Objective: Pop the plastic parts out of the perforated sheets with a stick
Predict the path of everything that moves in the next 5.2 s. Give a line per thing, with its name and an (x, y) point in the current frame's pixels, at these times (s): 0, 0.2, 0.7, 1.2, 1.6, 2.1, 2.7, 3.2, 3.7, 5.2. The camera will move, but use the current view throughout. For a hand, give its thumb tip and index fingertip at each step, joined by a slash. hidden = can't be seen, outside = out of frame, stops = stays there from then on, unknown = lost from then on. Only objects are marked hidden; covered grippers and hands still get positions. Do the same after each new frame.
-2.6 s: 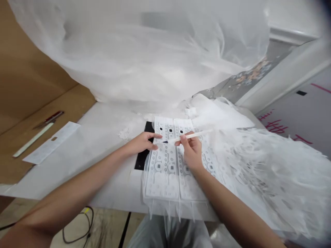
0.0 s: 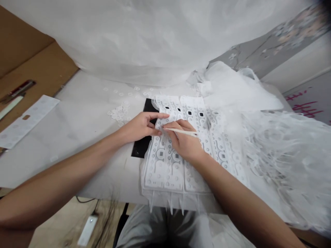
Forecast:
white stick with blade tip: (179, 131) (198, 117) (194, 133) (194, 125) (182, 140) (178, 143) (206, 116) (183, 157) (189, 151) (211, 121)
left hand: (163, 134)/(170, 116) (163, 135)/(169, 116) (160, 138)/(169, 115) (161, 139)/(170, 115) (163, 138)/(172, 114) (163, 138)/(172, 114) (161, 141)/(172, 113) (161, 155)/(173, 132) (156, 161)/(175, 138) (172, 140)/(175, 127)
right hand: (170, 129)/(163, 130) (176, 122)/(172, 122) (168, 130)/(167, 129) (170, 129)/(167, 130) (170, 131)/(163, 133) (170, 131)/(163, 133) (183, 116)/(179, 117) (169, 161)/(170, 159) (168, 160)/(167, 158) (186, 129)/(186, 128)

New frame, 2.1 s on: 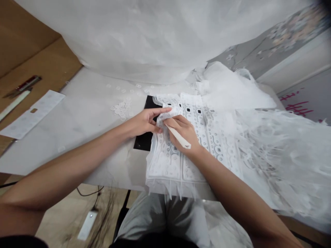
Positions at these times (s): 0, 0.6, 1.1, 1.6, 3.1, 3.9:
white stick with blade tip: (177, 136) (203, 111) (182, 149) (187, 144) (207, 115) (195, 115)
left hand: (164, 131)/(172, 109) (161, 134)/(172, 109) (162, 146)/(173, 126) (157, 152)/(174, 132) (172, 133)/(175, 121) (167, 135)/(172, 120)
right hand: (170, 125)/(163, 127) (182, 112)/(178, 113) (169, 152)/(169, 150) (168, 152)/(167, 150) (185, 123)/(185, 123) (178, 125)/(178, 124)

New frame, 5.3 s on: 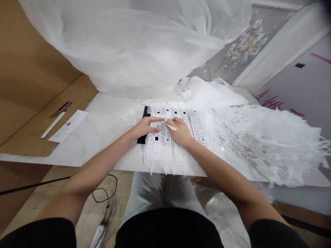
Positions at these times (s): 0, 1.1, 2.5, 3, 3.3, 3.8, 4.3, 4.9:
white stick with blade tip: (171, 127) (177, 133) (176, 129) (207, 116) (207, 112) (209, 105) (166, 118) (163, 125)
white perforated plastic sheet: (171, 137) (171, 137) (171, 136) (171, 129) (171, 119) stops
left hand: (160, 131)/(166, 119) (159, 135)/(164, 121) (156, 144)/(166, 119) (158, 131)/(163, 118) (158, 115)/(162, 103) (155, 125)/(163, 106) (152, 126)/(162, 114) (152, 130)/(163, 114)
right hand: (171, 125)/(166, 125) (170, 140)/(169, 139) (175, 131)/(174, 128) (197, 119)/(195, 117) unknown

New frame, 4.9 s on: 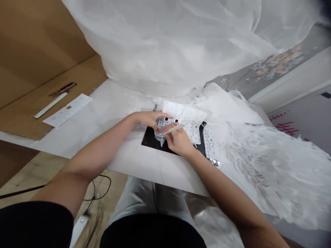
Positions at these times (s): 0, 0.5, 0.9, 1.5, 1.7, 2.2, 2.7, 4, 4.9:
white stick with blade tip: (174, 129) (173, 130) (171, 129) (192, 124) (190, 124) (191, 123) (191, 123) (198, 117) (200, 116)
left hand: (160, 132)/(175, 117) (161, 133)/(177, 116) (161, 132)/(177, 116) (165, 133)/(170, 125) (166, 133)/(166, 125) (162, 126)/(161, 121) (169, 134)/(172, 135) (169, 133)/(171, 133) (164, 133)/(163, 136)
right hand: (167, 134)/(163, 133) (167, 133)/(164, 133) (166, 130)/(165, 127) (178, 132)/(176, 132) (178, 134)/(176, 133) (179, 135)/(177, 135) (179, 135)/(177, 135) (185, 128)/(184, 126) (184, 127)/(184, 127)

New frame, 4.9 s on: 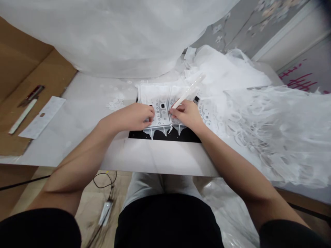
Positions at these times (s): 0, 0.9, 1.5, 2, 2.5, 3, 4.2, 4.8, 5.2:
white stick with blade tip: (187, 93) (196, 104) (191, 106) (187, 110) (189, 103) (206, 102) (213, 117) (213, 129) (208, 138)
left hand: (149, 122)/(150, 125) (151, 126)/(148, 128) (149, 126)/(145, 127) (161, 115)/(162, 114) (164, 123)/(174, 123) unknown
right hand: (172, 110)/(172, 110) (183, 119)/(180, 119) (182, 121)/(180, 121) (183, 124)/(179, 118) (185, 115)/(184, 108) (191, 113)/(190, 113) (190, 123)/(186, 120) (187, 127)/(180, 123) (188, 129)/(181, 129)

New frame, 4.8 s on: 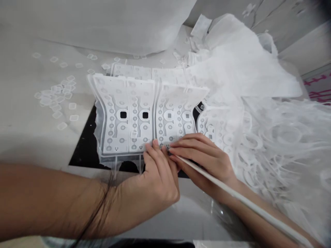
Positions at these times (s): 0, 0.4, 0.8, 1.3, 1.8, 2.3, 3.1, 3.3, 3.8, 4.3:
white stick with blade tip: (230, 191) (213, 201) (241, 169) (234, 165) (229, 180) (219, 203) (244, 126) (240, 120) (249, 118) (244, 123)
left hand: (167, 168)/(175, 153) (167, 166)/(172, 152) (171, 163)/(166, 148) (170, 165)/(165, 149) (169, 164)/(166, 150) (169, 163)/(166, 149) (170, 147)/(172, 150) (170, 144)/(177, 149) (170, 142)/(174, 152) (163, 144)/(168, 146)
right hand: (176, 160)/(165, 155) (178, 162)/(165, 162) (187, 148)/(180, 140) (180, 156)/(171, 152) (178, 158)/(169, 156) (176, 159)/(167, 157) (200, 138)/(194, 130) (203, 143)/(198, 138) (205, 142)/(205, 142) (201, 142)/(202, 143)

